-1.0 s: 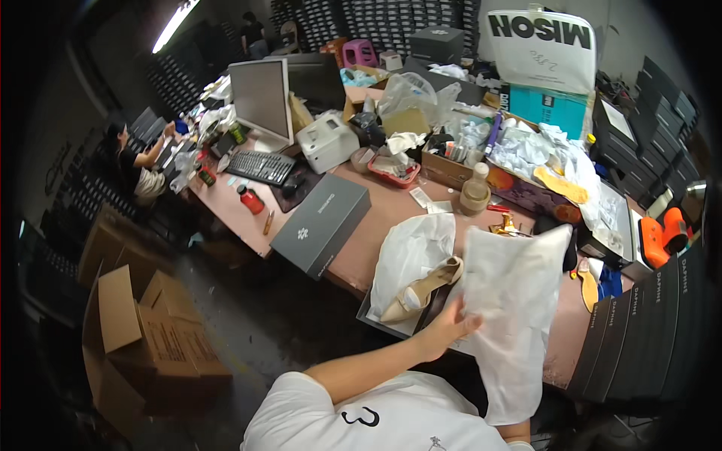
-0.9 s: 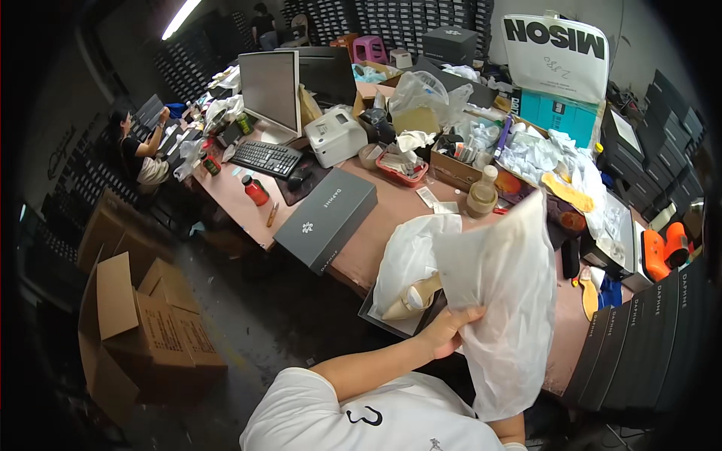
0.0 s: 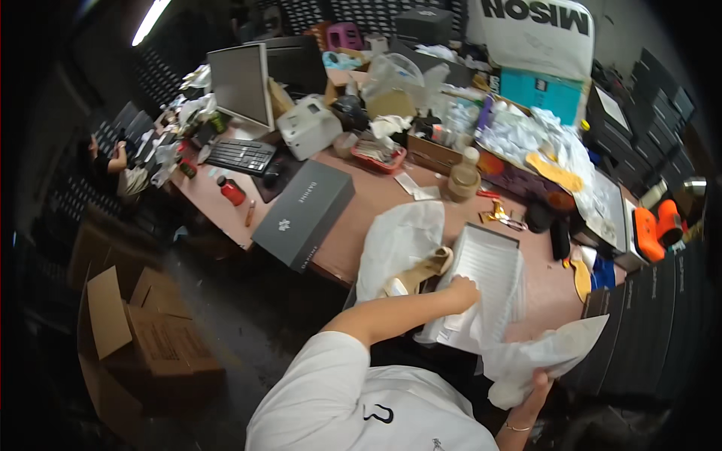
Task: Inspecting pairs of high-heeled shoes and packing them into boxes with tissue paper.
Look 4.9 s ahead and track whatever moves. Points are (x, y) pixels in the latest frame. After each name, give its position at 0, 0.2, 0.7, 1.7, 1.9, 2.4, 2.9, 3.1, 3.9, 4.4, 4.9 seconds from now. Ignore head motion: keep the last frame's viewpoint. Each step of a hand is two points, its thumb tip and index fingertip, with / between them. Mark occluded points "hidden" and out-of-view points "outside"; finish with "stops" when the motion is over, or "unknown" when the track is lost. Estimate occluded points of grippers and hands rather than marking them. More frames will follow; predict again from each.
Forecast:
high-heeled shoe in white dust bag: (541, 355) (553, 324) (466, 275) (486, 314) hidden hidden hidden hidden hidden hidden hidden
beige high-heeled shoe: (415, 276) (415, 276) (415, 276) (415, 276) (415, 276) (415, 276) (400, 282) (389, 291) (553, 299) (537, 307) (521, 321)
white dust bag: (397, 242) (397, 242) (397, 242) (397, 242) (397, 242) (397, 242) (397, 242) (397, 242) (416, 213) (449, 225) (458, 255)
white striped tissue paper: (483, 291) (481, 290) (493, 278) (494, 295) (492, 308) (507, 310) (516, 304) stops
left hand: (467, 307)/(472, 302) (490, 257)/(491, 256) (457, 292)/(460, 289) (462, 363)/(470, 347) (468, 333)/(472, 313) (479, 333)/(476, 304) (422, 271)/(422, 262) (425, 285)/(433, 278) (434, 174)/(429, 172) (409, 245)/(402, 236) (450, 259)/(461, 249)
right hand: (552, 379)/(549, 351) (540, 342)/(543, 320) (462, 315)/(472, 293) (465, 334)/(472, 326) (507, 332)/(522, 317) (564, 295)/(566, 293) (454, 308)/(455, 278) (443, 318)/(429, 281) (501, 376)/(481, 335) (473, 317)/(473, 279) (479, 345)/(468, 293)

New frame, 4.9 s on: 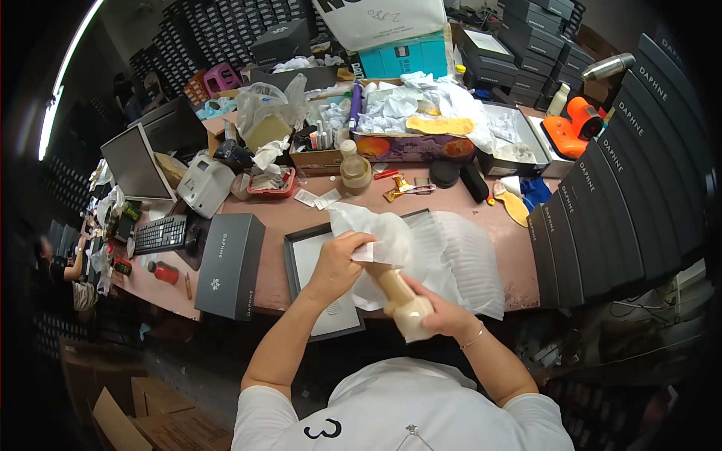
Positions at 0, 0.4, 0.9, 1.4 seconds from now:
white dust bag: (372, 242) (376, 248) (391, 277) (337, 299)
left hand: (361, 250)/(368, 237) (373, 254)/(376, 239) (414, 368)/(430, 354) (328, 303)/(307, 283)
right hand: (424, 318)/(397, 273) (457, 321)/(403, 283) (390, 264)/(371, 252) (358, 330)/(342, 322)

